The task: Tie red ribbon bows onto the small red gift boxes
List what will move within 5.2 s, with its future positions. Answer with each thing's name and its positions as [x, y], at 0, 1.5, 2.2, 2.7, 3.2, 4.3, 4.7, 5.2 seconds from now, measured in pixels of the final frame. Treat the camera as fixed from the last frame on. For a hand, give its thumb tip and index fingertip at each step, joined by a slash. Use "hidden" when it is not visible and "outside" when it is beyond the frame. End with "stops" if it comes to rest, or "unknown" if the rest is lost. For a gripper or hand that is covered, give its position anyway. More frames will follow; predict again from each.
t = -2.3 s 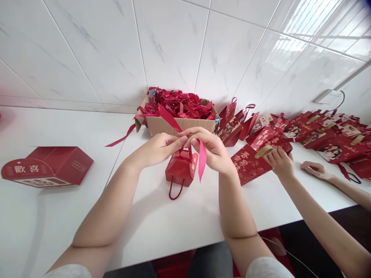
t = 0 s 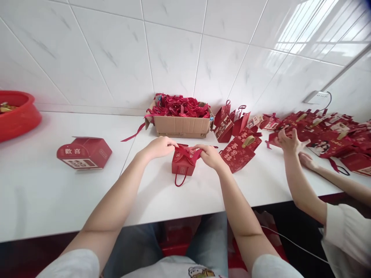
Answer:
left hand: [172, 151]/[178, 154] [178, 157]/[183, 155] [180, 161]/[182, 159] [180, 161]/[183, 159] [182, 159]/[183, 158] [179, 155]/[178, 157] [176, 155]/[175, 158] [179, 160]/[176, 161]
right hand: [201, 154]/[189, 152] [194, 156]/[186, 155] [199, 161]/[185, 155] [200, 162]/[184, 155] [193, 155]/[189, 151] [194, 156]/[196, 159] [196, 158]/[199, 162] [189, 161]/[190, 159]

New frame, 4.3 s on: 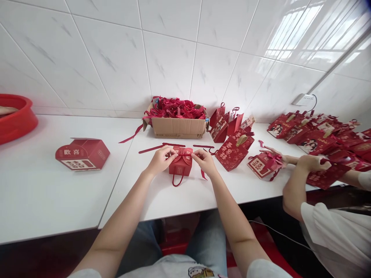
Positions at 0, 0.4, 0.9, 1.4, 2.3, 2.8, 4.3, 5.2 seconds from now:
right hand: [191, 154]/[193, 158] [193, 157]/[196, 161] [186, 159]/[187, 158] [186, 160]/[185, 161] [193, 162]/[196, 164] [194, 161]/[197, 165] [207, 154]/[203, 157] [207, 156]/[203, 159]

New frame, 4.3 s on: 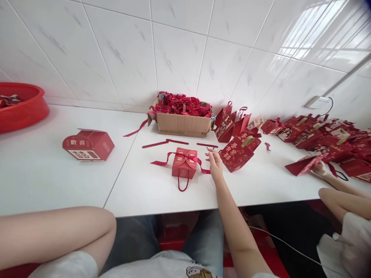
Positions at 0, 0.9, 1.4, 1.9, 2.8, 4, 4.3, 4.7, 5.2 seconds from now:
small red gift box with cord handle: [184, 164] [184, 164] [184, 164] [185, 164] [186, 165] [181, 153] stops
red satin ribbon: [185, 158] [185, 158] [186, 157] [186, 158] [187, 159] [182, 142] stops
right hand: [210, 153]/[206, 156] [210, 155]/[206, 158] [204, 156]/[202, 162] [198, 162]/[199, 169] [200, 160]/[203, 169] [186, 142]/[184, 143] [188, 141]/[184, 143] [186, 136]/[184, 139] [186, 138]/[184, 137]

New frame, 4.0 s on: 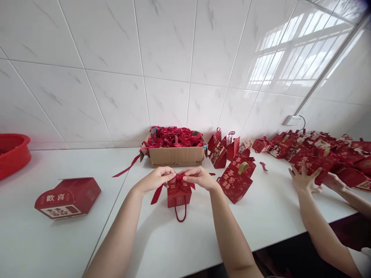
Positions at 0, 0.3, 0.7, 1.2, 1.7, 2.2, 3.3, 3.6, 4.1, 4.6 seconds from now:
small red gift box with cord handle: [179, 192] [180, 190] [180, 190] [181, 190] [180, 192] [179, 193] [182, 194] [183, 197] stops
red satin ribbon: [179, 179] [179, 177] [179, 177] [181, 177] [181, 178] [182, 181] [187, 185] [188, 185] [188, 181] [185, 181]
left hand: [177, 174]/[178, 180] [173, 176]/[171, 183] [173, 177]/[171, 177] [184, 172]/[182, 172] [180, 173]/[181, 170] [183, 173]/[183, 172] [180, 184]/[175, 186] [182, 184]/[177, 186] [181, 184]/[178, 188] [188, 175]/[187, 182]
right hand: [184, 180]/[181, 181] [185, 179]/[181, 181] [183, 173]/[182, 176] [183, 174]/[181, 173] [179, 180]/[179, 176] [182, 180]/[181, 176] [188, 186]/[186, 187] [189, 186]/[191, 188] [189, 185]/[187, 183] [188, 188]/[187, 194]

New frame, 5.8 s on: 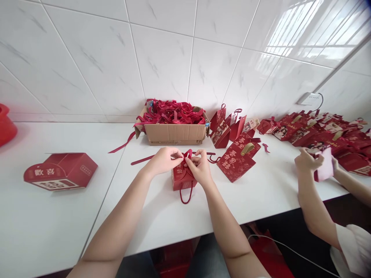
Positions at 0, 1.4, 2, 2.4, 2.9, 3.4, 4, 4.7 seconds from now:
red satin ribbon: [187, 157] [183, 158] [184, 156] [186, 155] [184, 160] [183, 160] [183, 163] [180, 163]
left hand: [184, 159]/[183, 160] [185, 159]/[185, 152] [185, 162]/[180, 162] [187, 161]/[185, 163] [182, 160]/[184, 163] [179, 162]/[181, 164] [180, 162]/[183, 164] [177, 162]/[181, 162]
right hand: [187, 158]/[195, 157] [185, 163]/[184, 164] [186, 159]/[184, 164] [186, 159]/[184, 163] [189, 156]/[186, 163] [194, 156]/[193, 159] [188, 160]/[187, 154] [191, 161]/[181, 162]

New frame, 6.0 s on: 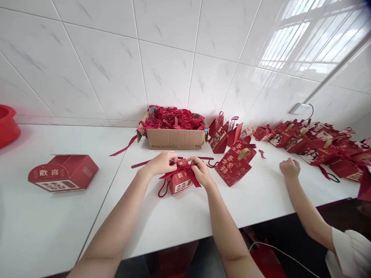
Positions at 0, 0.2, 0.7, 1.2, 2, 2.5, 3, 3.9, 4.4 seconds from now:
left hand: [176, 166]/[174, 166] [178, 166]/[177, 166] [183, 165]/[175, 168] [178, 162]/[173, 165] [177, 157]/[172, 160] [173, 158]/[169, 161] [173, 169]/[167, 171] [172, 177]/[167, 178] [172, 178]/[165, 180]
right hand: [194, 166]/[186, 163] [192, 166]/[185, 164] [190, 162]/[185, 163] [188, 163]/[184, 164] [185, 166]/[184, 166] [199, 155]/[190, 157] [186, 164]/[191, 169] [190, 163]/[196, 170] [198, 156]/[196, 167]

